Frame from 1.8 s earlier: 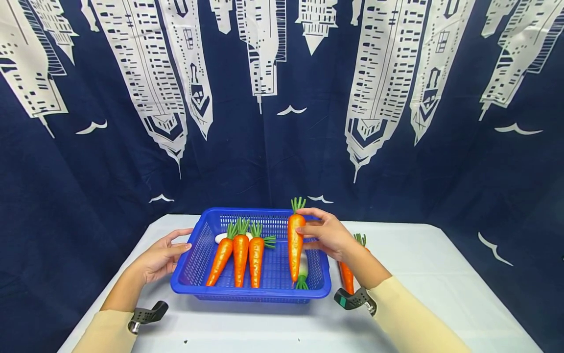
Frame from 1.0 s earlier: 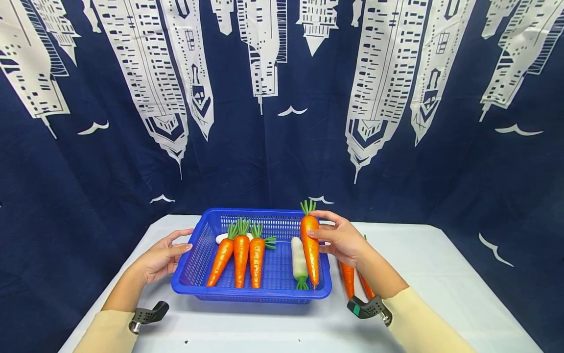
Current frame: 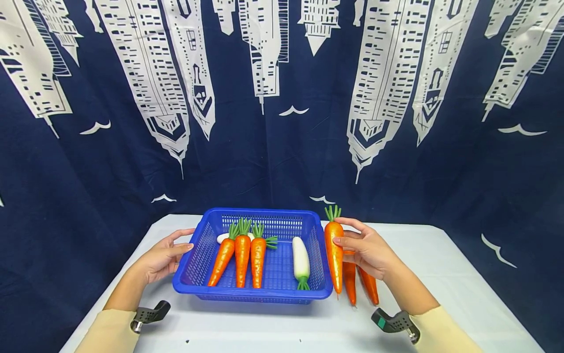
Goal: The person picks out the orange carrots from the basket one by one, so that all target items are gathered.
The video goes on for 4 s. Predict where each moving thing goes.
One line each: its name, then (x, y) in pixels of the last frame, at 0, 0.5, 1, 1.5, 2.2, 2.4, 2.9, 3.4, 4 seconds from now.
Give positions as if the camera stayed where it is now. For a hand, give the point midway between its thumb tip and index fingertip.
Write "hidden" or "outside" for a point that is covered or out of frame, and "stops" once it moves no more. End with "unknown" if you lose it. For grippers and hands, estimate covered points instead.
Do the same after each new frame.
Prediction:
orange toy carrot: (335, 251) (346, 256) (357, 260) (376, 264) (383, 267) stops
right hand: (340, 228) (354, 233) (371, 238) (384, 244) (388, 251) stops

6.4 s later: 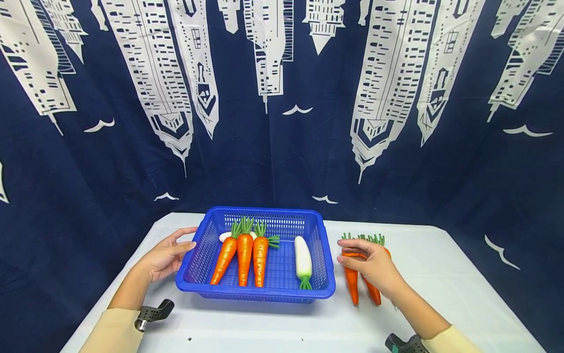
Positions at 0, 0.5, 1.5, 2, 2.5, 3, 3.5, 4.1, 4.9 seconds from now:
right hand: (344, 251) (332, 248) (300, 248) (285, 245) (275, 242) (272, 238) (265, 236) (263, 244) (263, 246)

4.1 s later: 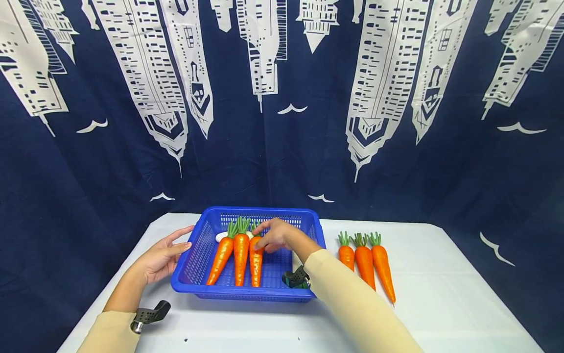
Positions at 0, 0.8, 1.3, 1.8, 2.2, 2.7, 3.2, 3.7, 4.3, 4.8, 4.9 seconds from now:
orange toy carrot: (256, 258) (256, 257) (257, 256) (260, 253) (259, 250) (262, 244) (269, 242) (277, 242) (293, 244) (309, 246) (313, 247)
right hand: (259, 243) (259, 246) (258, 244) (261, 239) (260, 236) (263, 226) (270, 223) (279, 221) (296, 222) (314, 224) (317, 224)

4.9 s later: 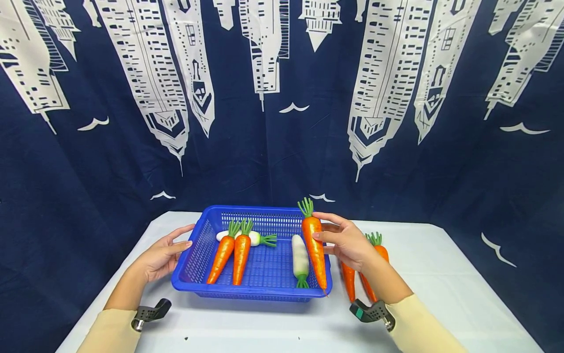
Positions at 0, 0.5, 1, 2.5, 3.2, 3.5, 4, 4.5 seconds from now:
orange toy carrot: (315, 246) (333, 250) (350, 257) (382, 265) (397, 270) stops
right hand: (319, 224) (339, 227) (355, 232) (391, 241) (404, 248) (405, 248) (404, 248) (400, 252)

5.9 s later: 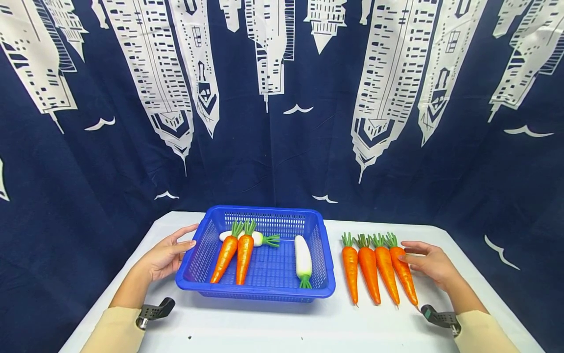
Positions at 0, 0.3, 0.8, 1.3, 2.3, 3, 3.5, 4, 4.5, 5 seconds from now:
right hand: (406, 251) (406, 248) (398, 246) (379, 245) (335, 253) (316, 253) (302, 253) (288, 253) (277, 246) (271, 243)

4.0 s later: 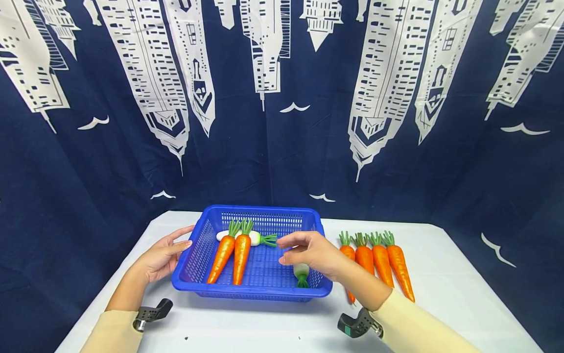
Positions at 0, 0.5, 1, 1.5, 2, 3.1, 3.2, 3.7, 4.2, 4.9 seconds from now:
orange toy carrot: (241, 255) (241, 255) (241, 255) (241, 255) (241, 255) (243, 256) (243, 256) (244, 255) (245, 252) (250, 247)
right hand: (284, 252) (274, 245) (268, 243) (258, 240) (250, 239) (244, 245) (245, 245) (246, 244) (249, 239) (255, 230)

